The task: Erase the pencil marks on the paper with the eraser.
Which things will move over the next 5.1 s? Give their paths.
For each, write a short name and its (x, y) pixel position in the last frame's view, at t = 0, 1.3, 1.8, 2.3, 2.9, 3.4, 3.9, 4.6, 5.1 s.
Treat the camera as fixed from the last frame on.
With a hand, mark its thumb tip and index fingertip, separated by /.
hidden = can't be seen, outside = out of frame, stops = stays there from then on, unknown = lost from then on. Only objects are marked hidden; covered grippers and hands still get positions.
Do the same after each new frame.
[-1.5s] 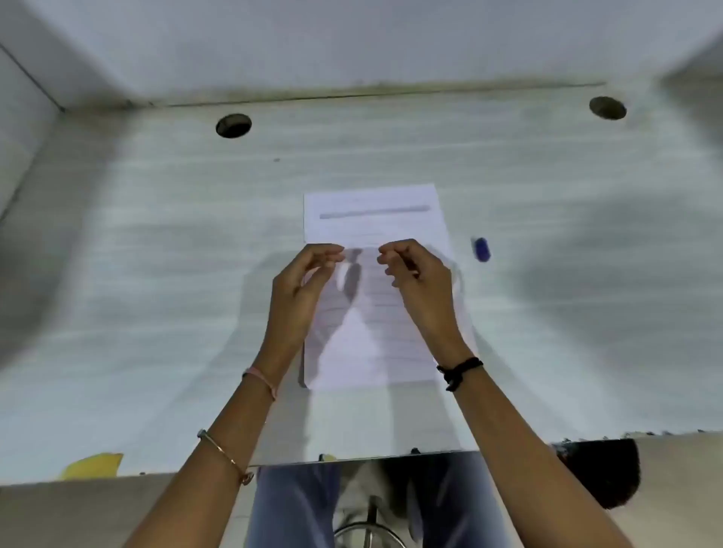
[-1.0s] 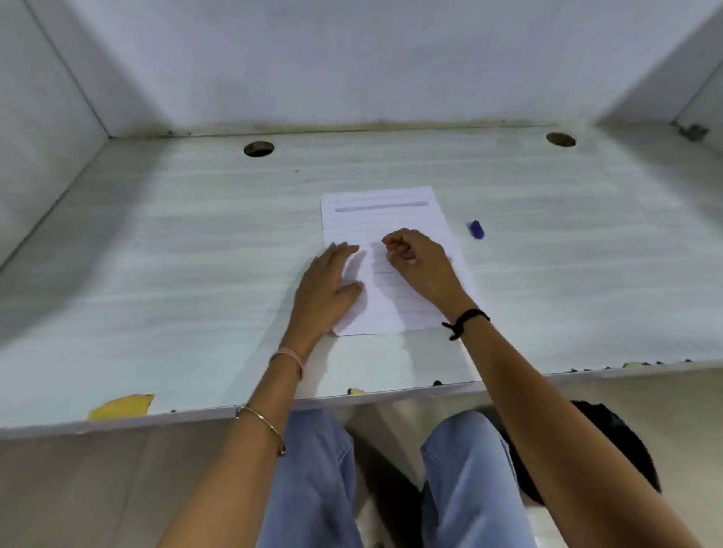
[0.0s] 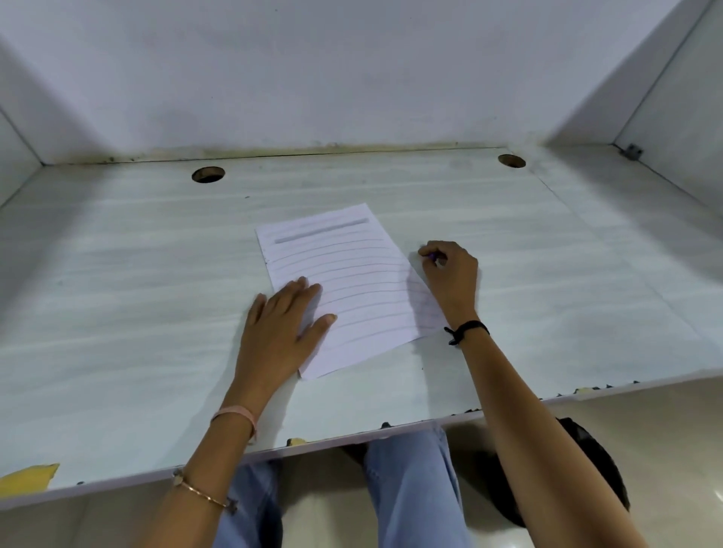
white paper sheet with pencil lines: (341, 282) (330, 287) (328, 282) (328, 282) (328, 283) (328, 283) (330, 284) (327, 292) (326, 293)
small purple eraser: (435, 256) (387, 334) (376, 357) (379, 355) (390, 337) (392, 334) (395, 328) (394, 335) (395, 326)
left hand: (328, 316)/(316, 281) (380, 366)/(375, 305) (353, 342)/(372, 300) (356, 343)/(374, 301) (355, 344)/(374, 300) (354, 343)/(374, 301) (354, 344)/(374, 302) (394, 361)/(380, 297) (395, 365)/(377, 296)
right hand: (432, 261)/(422, 253) (384, 335)/(382, 328) (373, 359)/(373, 354) (374, 357)/(374, 353) (383, 341)/(382, 339) (385, 338)/(385, 336) (387, 331)/(390, 331) (392, 340)/(386, 332) (392, 333)/(385, 326)

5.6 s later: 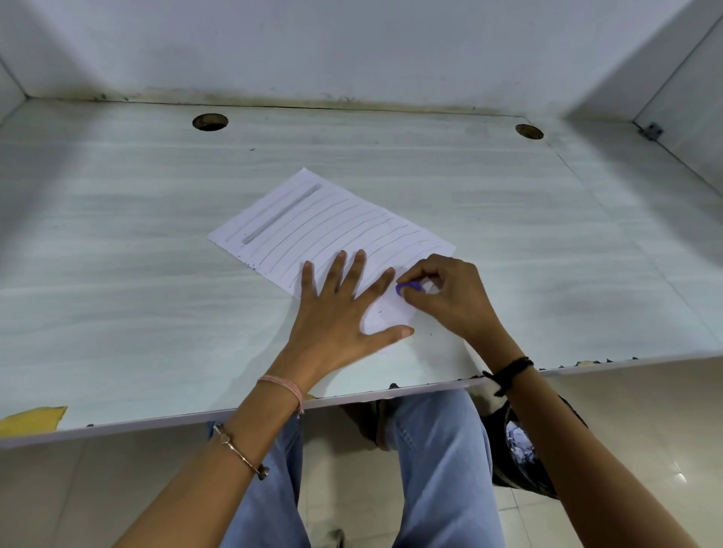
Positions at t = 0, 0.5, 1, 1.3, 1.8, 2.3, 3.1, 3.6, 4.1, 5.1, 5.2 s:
white paper sheet with pencil lines: (337, 254) (336, 253) (337, 254) (336, 254) (336, 253) (333, 257) (328, 268) (328, 268) (328, 268) (320, 277) (320, 277)
small purple eraser: (410, 288) (414, 284) (405, 293) (413, 284) (391, 312) (425, 268) (426, 279) (435, 264) (433, 264) (448, 260) (447, 264)
left hand: (406, 330)/(389, 259) (406, 331)/(389, 260) (406, 330)/(388, 260) (405, 330)/(389, 260) (407, 329)/(390, 261) (391, 308)/(384, 266) (420, 305)/(414, 250) (420, 306)/(413, 248) (421, 307)/(413, 248) (420, 286)/(408, 258) (422, 287)/(414, 254)
right hand: (404, 294)/(398, 287) (406, 291)/(402, 283) (399, 297)/(396, 291) (406, 289)/(403, 283) (387, 316)/(383, 311) (426, 268)/(426, 265) (424, 286)/(421, 277) (434, 273)/(426, 265) (433, 272)/(425, 265) (449, 264)/(446, 259) (448, 268)/(445, 263)

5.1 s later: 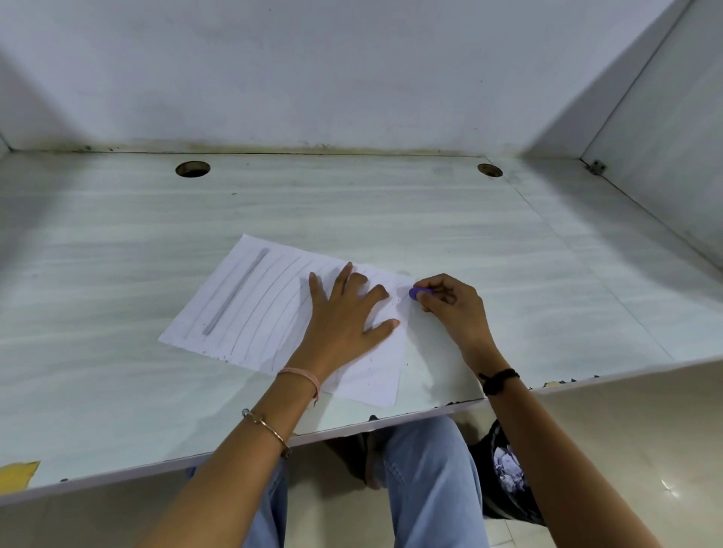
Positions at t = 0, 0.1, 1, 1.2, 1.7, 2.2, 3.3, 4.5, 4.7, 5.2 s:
small purple eraser: (419, 293) (418, 296) (415, 290) (403, 300) (418, 285) (403, 296) (373, 326) (348, 364) (360, 341) (368, 330)
left hand: (395, 318)/(384, 291) (396, 320)/(388, 288) (407, 333)/(394, 279) (407, 331)/(390, 276) (407, 331)/(388, 275) (407, 331)/(388, 275) (368, 378)/(345, 311) (361, 385)/(341, 308) stops
right hand: (421, 296)/(417, 292) (420, 300)/(417, 295) (413, 296)/(408, 292) (405, 305)/(401, 302) (416, 289)/(415, 286) (402, 301)/(401, 298) (369, 329)/(370, 325) (345, 370)/(342, 364) (356, 351)/(352, 345) (363, 335)/(360, 330)

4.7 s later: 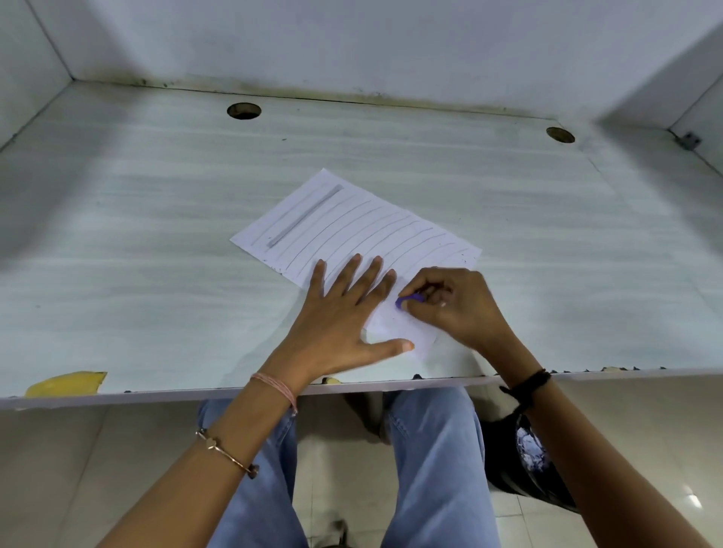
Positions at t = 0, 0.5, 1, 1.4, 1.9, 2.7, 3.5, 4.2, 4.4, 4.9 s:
small purple eraser: (410, 299) (420, 289) (412, 310) (414, 297) (415, 316) (430, 290) (410, 301) (437, 274) (442, 276) (427, 289)
left hand: (407, 343)/(392, 264) (406, 345)/(392, 265) (407, 343)/(393, 264) (408, 346)/(392, 265) (408, 346)/(392, 265) (420, 317)/(414, 267) (421, 326)/(413, 254) stops
right hand: (405, 308)/(401, 302) (413, 293)/(411, 288) (405, 317)/(405, 312) (410, 302)/(407, 297) (414, 320)/(410, 316) (430, 296)/(427, 289) (416, 309)/(407, 302) (435, 284)/(429, 278) (441, 284)/(435, 277) (430, 295)/(424, 291)

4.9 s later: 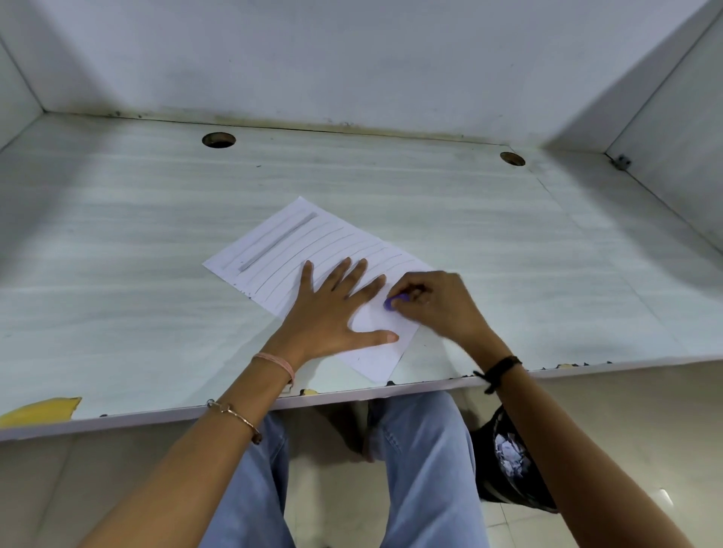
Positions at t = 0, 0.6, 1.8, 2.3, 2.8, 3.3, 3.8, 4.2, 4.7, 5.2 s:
small purple eraser: (396, 301) (400, 292) (428, 281) (425, 278) (426, 278) (444, 269) (428, 272) (428, 272) (424, 270) (385, 281)
left hand: (391, 335)/(383, 270) (391, 334)/(384, 270) (415, 311)/(400, 273) (412, 313)/(406, 258) (413, 314)/(406, 259) (414, 320)/(398, 253) (415, 322)/(398, 253) (415, 321)/(398, 253) (383, 274)/(388, 255) (343, 301)/(347, 281)
right hand: (399, 306)/(394, 303) (401, 298)/(395, 293) (432, 285)/(425, 276) (421, 281)/(418, 278) (422, 285)/(415, 281) (441, 271)/(437, 269) (424, 278)/(421, 275) (421, 278)/(420, 276) (421, 272)/(419, 273) (381, 283)/(381, 283)

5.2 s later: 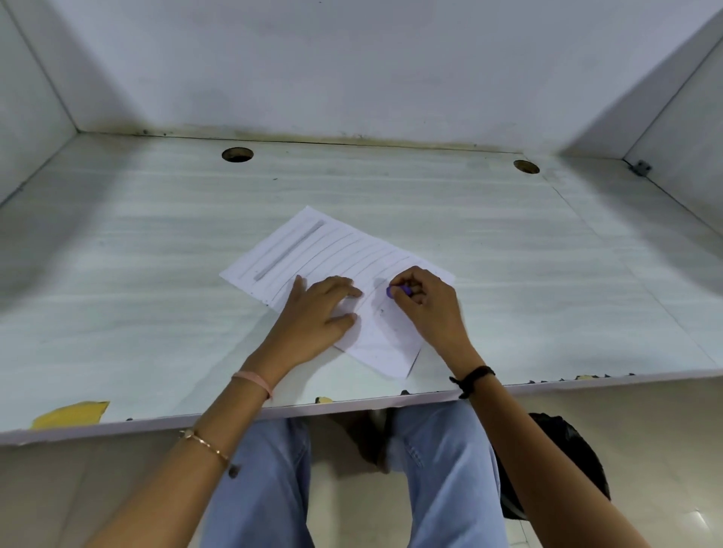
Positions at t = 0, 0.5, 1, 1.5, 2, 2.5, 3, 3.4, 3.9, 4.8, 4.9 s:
small purple eraser: (399, 290) (373, 318) (363, 329) (355, 343) (381, 303) (368, 324) (381, 303) (356, 335) (407, 289) (404, 294) (399, 297)
left hand: (357, 310)/(361, 290) (373, 354)/(349, 279) (373, 357)/(350, 280) (373, 357)/(352, 282) (373, 356)/(351, 282) (372, 357)/(357, 283) (373, 355)/(357, 283) (372, 356)/(358, 284) (368, 329)/(357, 287) (403, 332)/(383, 266) (404, 332)/(384, 265)
right hand: (395, 292)/(395, 293) (372, 326)/(364, 320) (363, 333)/(355, 328) (356, 349)/(348, 345) (377, 309)/(372, 304) (367, 330)/(363, 325) (376, 310)/(373, 304) (357, 339)/(352, 334) (406, 292)/(401, 287) (400, 299)/(394, 292) (399, 303)/(391, 295)

